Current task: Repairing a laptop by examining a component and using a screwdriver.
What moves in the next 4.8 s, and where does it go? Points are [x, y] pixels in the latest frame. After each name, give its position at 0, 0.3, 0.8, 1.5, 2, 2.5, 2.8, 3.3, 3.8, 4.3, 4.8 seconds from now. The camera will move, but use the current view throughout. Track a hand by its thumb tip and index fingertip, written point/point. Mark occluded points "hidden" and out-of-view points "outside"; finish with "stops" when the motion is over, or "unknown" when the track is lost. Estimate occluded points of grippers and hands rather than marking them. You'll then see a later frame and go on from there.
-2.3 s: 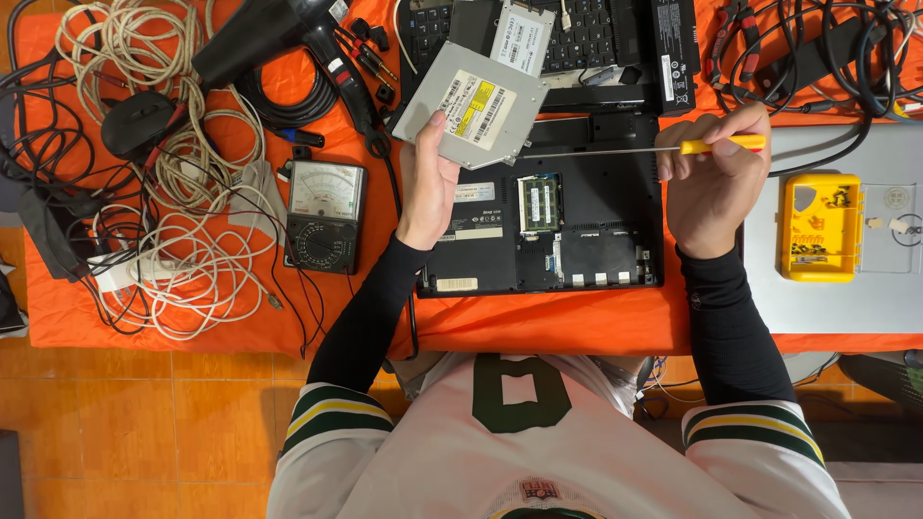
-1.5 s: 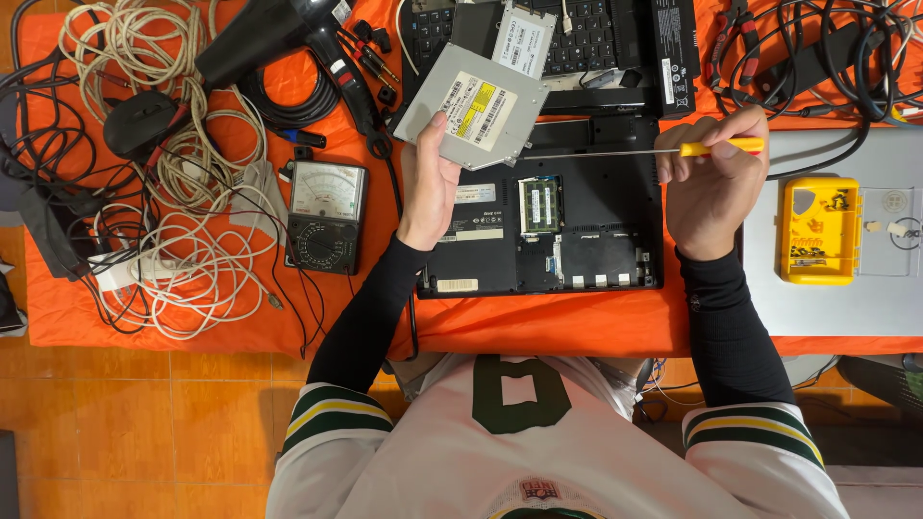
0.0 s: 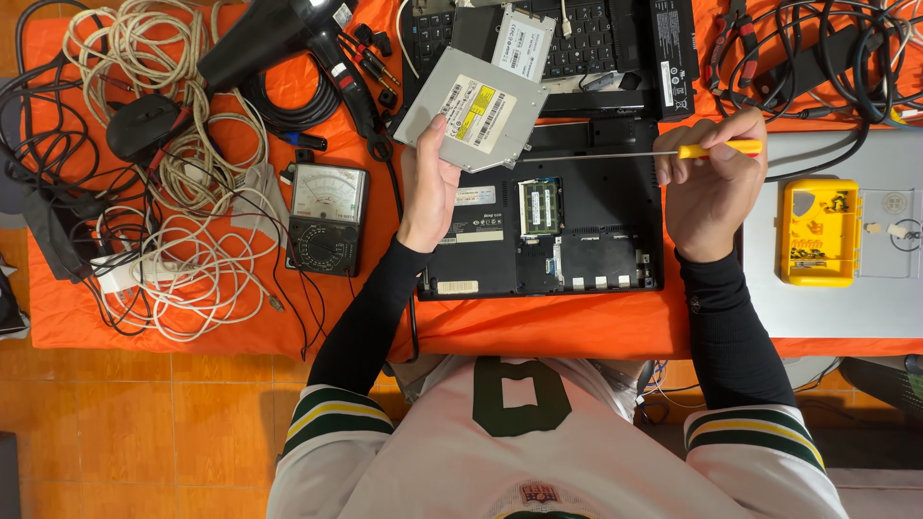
long screwdriver with yellow and red handle: [662, 153] [661, 154] [659, 152] [661, 151] [661, 151] [662, 151] [662, 151] [664, 148] [684, 125] [733, 44] [715, 29]
left hand: [435, 123]/[458, 103] [436, 124]/[458, 103] [434, 123]/[456, 102] [433, 122]/[455, 102] [433, 122]/[455, 102] [431, 122]/[451, 100] [430, 121]/[451, 99] [431, 122]/[455, 102] [432, 125]/[454, 101] [419, 123]/[443, 100] [417, 121]/[439, 96]
right hand: [718, 145]/[715, 151] [716, 144]/[713, 150] [714, 144]/[710, 150] [718, 143]/[715, 149] [718, 143]/[714, 149] [717, 142]/[715, 149] [716, 141]/[715, 149] [723, 139]/[717, 149] [759, 117]/[742, 128] [848, 28]/[820, 31] outside/[795, 9]

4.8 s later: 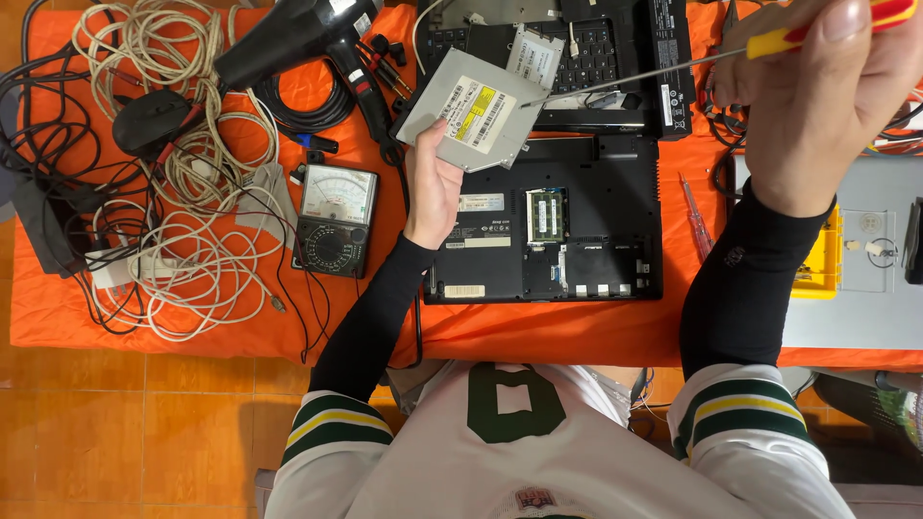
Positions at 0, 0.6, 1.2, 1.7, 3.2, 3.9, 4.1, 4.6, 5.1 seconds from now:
silver laptop optical drive: [473, 111] [480, 112] [477, 111] [481, 112] [497, 119] stops
long screwdriver with yellow and red handle: [727, 53] [723, 48] [714, 52] [716, 52] [709, 72] [679, 86] stops
left hand: [433, 127]/[454, 105] [440, 126]/[459, 104] [440, 125]/[458, 103] [441, 125]/[461, 104] [456, 130]/[478, 105] stops
right hand: [841, 31]/[798, 40] [838, 8]/[786, 44] [825, 6]/[784, 39] [832, 3]/[781, 47] [784, 35]/[751, 66] [751, 39]/[722, 77] [747, 42]/[731, 67] [744, 27]/[707, 83] [749, 23]/[715, 81]

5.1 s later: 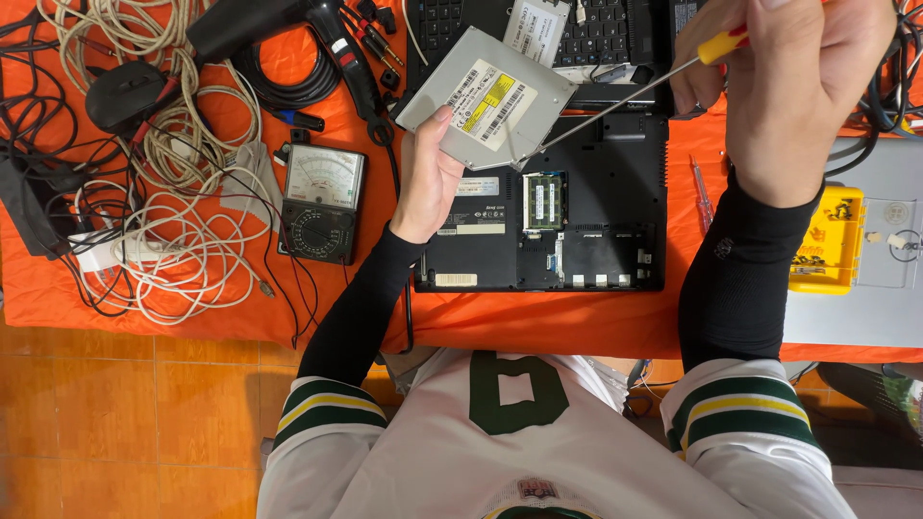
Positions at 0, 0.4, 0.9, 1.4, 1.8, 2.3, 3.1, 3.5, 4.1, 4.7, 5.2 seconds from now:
right hand: outside/[729, 54] outside/[733, 51] outside/[741, 31] outside/[743, 17] outside/[751, 9] outside/[748, 12] outside/[743, 33] outside/[744, 28] outside/[744, 23] outside/[741, 23] outside/[748, 20]

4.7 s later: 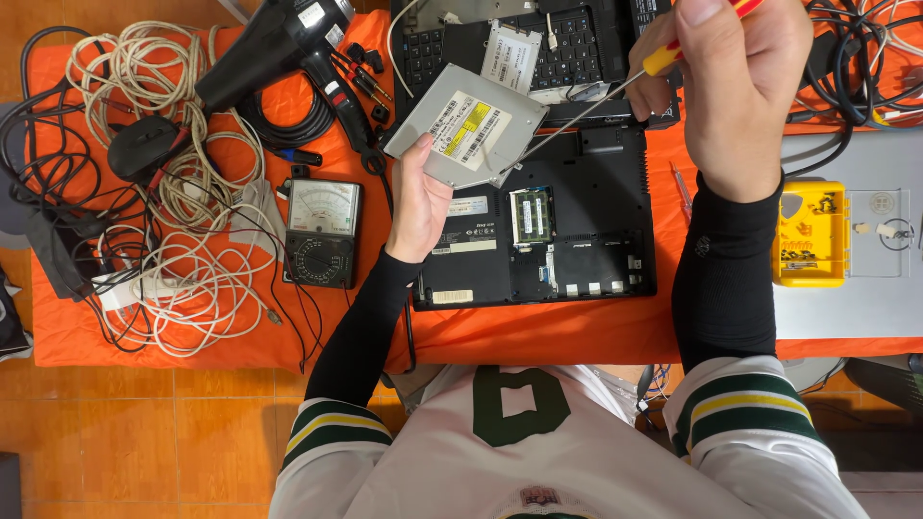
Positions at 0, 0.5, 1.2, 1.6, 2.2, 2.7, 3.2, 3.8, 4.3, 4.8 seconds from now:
left hand: [421, 140]/[445, 113] [422, 141]/[447, 115] [430, 144]/[449, 118] [434, 144]/[452, 116] [438, 148]/[455, 123] stops
right hand: outside/[671, 48] outside/[678, 45] outside/[682, 52] [697, 4]/[671, 70] [699, 0]/[677, 53] [706, 4]/[679, 66] outside/[677, 73] [700, 4]/[676, 74] [693, 6]/[669, 76] [697, 12]/[676, 62]

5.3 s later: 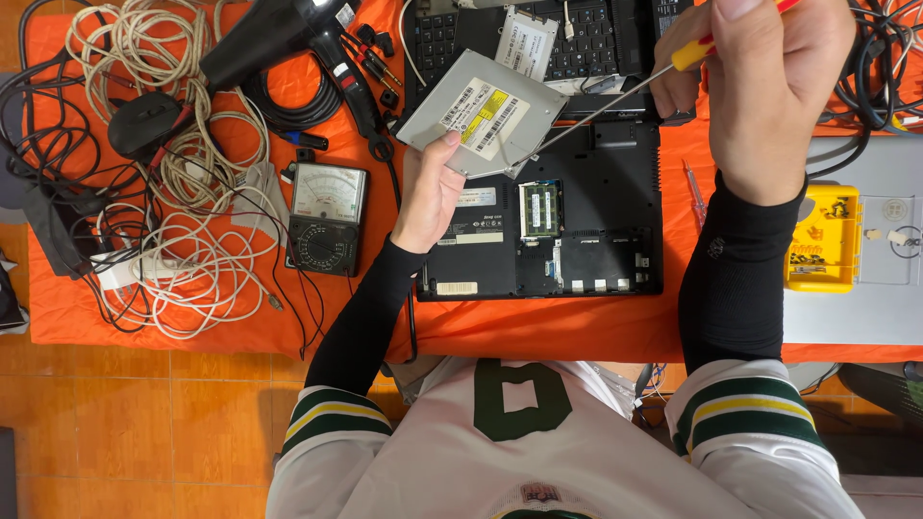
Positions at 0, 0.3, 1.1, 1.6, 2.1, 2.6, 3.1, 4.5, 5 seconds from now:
long screwdriver with yellow and red handle: [660, 72] [661, 73] [654, 75] [653, 76] [653, 79] [653, 80] [651, 84] [649, 85] [640, 97]
right hand: outside/[704, 51] outside/[699, 56] outside/[690, 70] outside/[685, 65] outside/[688, 62] outside/[696, 46] outside/[693, 51] [710, 1]/[689, 62] [695, 31]/[688, 69]

